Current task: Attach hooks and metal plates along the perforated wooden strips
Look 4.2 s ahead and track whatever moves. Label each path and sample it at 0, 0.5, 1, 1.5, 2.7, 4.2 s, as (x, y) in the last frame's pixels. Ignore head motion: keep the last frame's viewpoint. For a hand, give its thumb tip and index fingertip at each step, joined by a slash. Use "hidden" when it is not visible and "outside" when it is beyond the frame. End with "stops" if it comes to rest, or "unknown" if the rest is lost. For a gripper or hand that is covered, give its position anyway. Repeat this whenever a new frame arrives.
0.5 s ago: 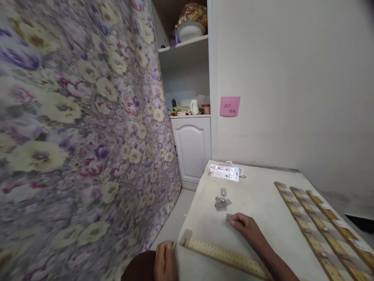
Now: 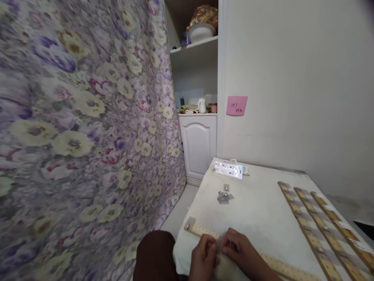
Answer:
small metal hook with clear square backing: (220, 243) (212, 251) (204, 242) (200, 233) (204, 232) (205, 229)
left hand: (217, 242)/(217, 247) (213, 245)/(212, 254) (201, 237)/(200, 246) (199, 233)/(197, 243) (200, 235)/(199, 241) unknown
right hand: (226, 249)/(224, 252) (222, 251)/(219, 252) (213, 234)/(210, 232) (207, 227)/(203, 226) (208, 227)/(205, 224) (209, 229)/(205, 222)

